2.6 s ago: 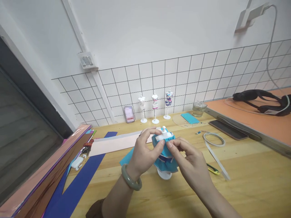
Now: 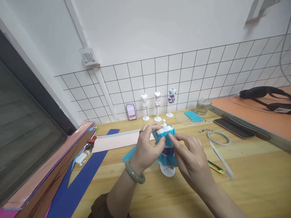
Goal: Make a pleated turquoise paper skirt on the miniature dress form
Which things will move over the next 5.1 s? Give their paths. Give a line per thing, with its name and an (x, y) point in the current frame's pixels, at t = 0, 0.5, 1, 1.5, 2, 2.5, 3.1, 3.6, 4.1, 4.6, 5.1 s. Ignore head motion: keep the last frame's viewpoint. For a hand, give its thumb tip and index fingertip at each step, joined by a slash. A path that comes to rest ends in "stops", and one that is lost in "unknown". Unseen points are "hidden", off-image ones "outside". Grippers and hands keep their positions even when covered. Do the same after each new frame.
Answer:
miniature dress form with pleated turquoise paper dress: (167, 150) (166, 149) (166, 149) (164, 145) (165, 146) (165, 146) (170, 148) (174, 151) (174, 157) stops
left hand: (162, 137)/(162, 129) (162, 136)/(161, 129) (161, 136)/(161, 128) (157, 133)/(155, 126) (160, 133)/(160, 128) (161, 134)/(162, 129) (171, 139)/(168, 133) (164, 136)/(168, 131) (172, 140)/(172, 134) (173, 141)/(171, 136) (170, 139)/(168, 134)
right hand: (177, 147)/(167, 135) (173, 146)/(164, 134) (174, 146)/(164, 134) (182, 149)/(179, 144) (172, 144)/(176, 144) (173, 142)/(176, 143) (183, 136)/(186, 126) (178, 125)/(170, 123) (176, 133)/(165, 128) (183, 138)/(176, 130) (196, 148)/(194, 134)

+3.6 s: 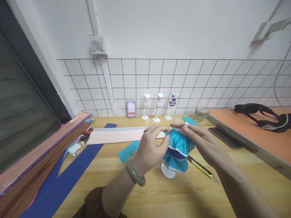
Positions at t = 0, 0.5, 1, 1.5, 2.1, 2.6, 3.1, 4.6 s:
miniature dress form with pleated turquoise paper dress: (176, 151) (176, 157) (177, 157) (175, 156) (176, 156) (177, 156) (177, 157) (180, 158)
left hand: (168, 136)/(173, 132) (176, 141)/(176, 135) (176, 141)/(174, 137) (174, 140)/(171, 135) (175, 140)/(171, 135) (175, 140)/(172, 135) (176, 141)/(174, 136) (173, 142)/(180, 134)
right hand: (183, 127)/(174, 125) (181, 134)/(169, 128) (186, 140)/(178, 132) (197, 151)/(196, 138) (188, 160)/(185, 159) (190, 159)/(189, 149) (190, 161)/(196, 147) (189, 135)/(191, 126)

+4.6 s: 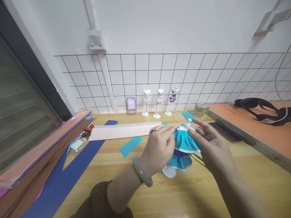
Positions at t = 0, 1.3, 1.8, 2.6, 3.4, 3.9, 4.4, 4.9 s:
miniature dress form with pleated turquoise paper dress: (181, 150) (180, 134) (172, 139) (172, 138) (172, 139) (169, 146) (175, 153) (177, 154)
left hand: (173, 135)/(181, 128) (163, 134)/(165, 132) (166, 126)/(169, 125) (164, 127)/(165, 128) (171, 128)/(162, 117) (172, 137)/(169, 122) (177, 155)/(176, 141) (181, 156)/(183, 145)
right hand: (189, 128)/(191, 120) (191, 115)/(193, 113) (179, 122)/(180, 114) (185, 126)/(185, 119) (184, 138)/(182, 132) (180, 148)/(178, 142) (186, 142)/(181, 141) (184, 143)/(181, 143)

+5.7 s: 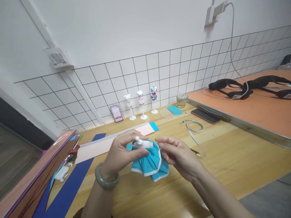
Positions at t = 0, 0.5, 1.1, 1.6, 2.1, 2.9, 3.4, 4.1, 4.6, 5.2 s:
miniature dress form with pleated turquoise paper dress: (150, 160) (149, 157) (149, 156) (149, 154) (148, 153) stops
left hand: (149, 152)/(149, 141) (148, 147)/(147, 134) (148, 147)/(148, 136) (147, 144)/(145, 128) (148, 142)/(146, 130) (151, 145)/(145, 130) (151, 145)/(146, 129) (152, 145)/(146, 129) (152, 145)/(147, 128) (153, 145)/(148, 127)
right hand: (157, 143)/(155, 143) (158, 146)/(150, 143) (156, 144)/(150, 143) (161, 144)/(159, 147) (159, 145)/(156, 140) (156, 147)/(156, 142) (156, 145)/(157, 140) (162, 146)/(161, 138) (157, 145)/(157, 140) (157, 144)/(156, 143)

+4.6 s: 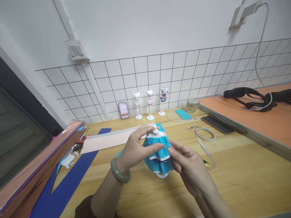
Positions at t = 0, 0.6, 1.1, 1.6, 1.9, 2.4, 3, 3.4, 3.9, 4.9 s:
miniature dress form with pleated turquoise paper dress: (159, 152) (159, 153) (159, 151) (160, 151) (160, 151) (161, 152) (165, 151) (166, 152) (166, 152) (163, 153)
left hand: (163, 146)/(158, 128) (164, 146)/(160, 127) (164, 144)/(158, 125) (164, 142)/(158, 124) (165, 144)/(158, 124) (166, 144)/(160, 124) (158, 132)/(158, 123) (159, 134)/(159, 135) (161, 137)/(161, 138) (165, 140)/(156, 138)
right hand: (168, 147)/(167, 142) (168, 145)/(166, 145) (172, 151)/(165, 144) (176, 153)/(166, 141) (174, 142)/(167, 131) (173, 138)/(168, 129) (174, 133)/(170, 126) (177, 133)/(173, 127) (177, 133)/(173, 126) (172, 136)/(169, 130)

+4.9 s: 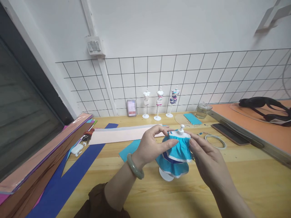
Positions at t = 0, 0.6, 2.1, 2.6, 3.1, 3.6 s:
miniature dress form with pleated turquoise paper dress: (175, 154) (176, 153) (180, 151) (177, 151) stops
left hand: (179, 142)/(169, 138) (179, 147)/(167, 135) (180, 154)/(182, 157) (181, 141)/(168, 121) (183, 145)/(178, 135) (182, 144)/(179, 136)
right hand: (186, 139)/(180, 133) (184, 143)/(182, 133) (188, 138)/(186, 129) (186, 141)/(184, 130) (181, 145)/(173, 138) (180, 145)/(172, 138)

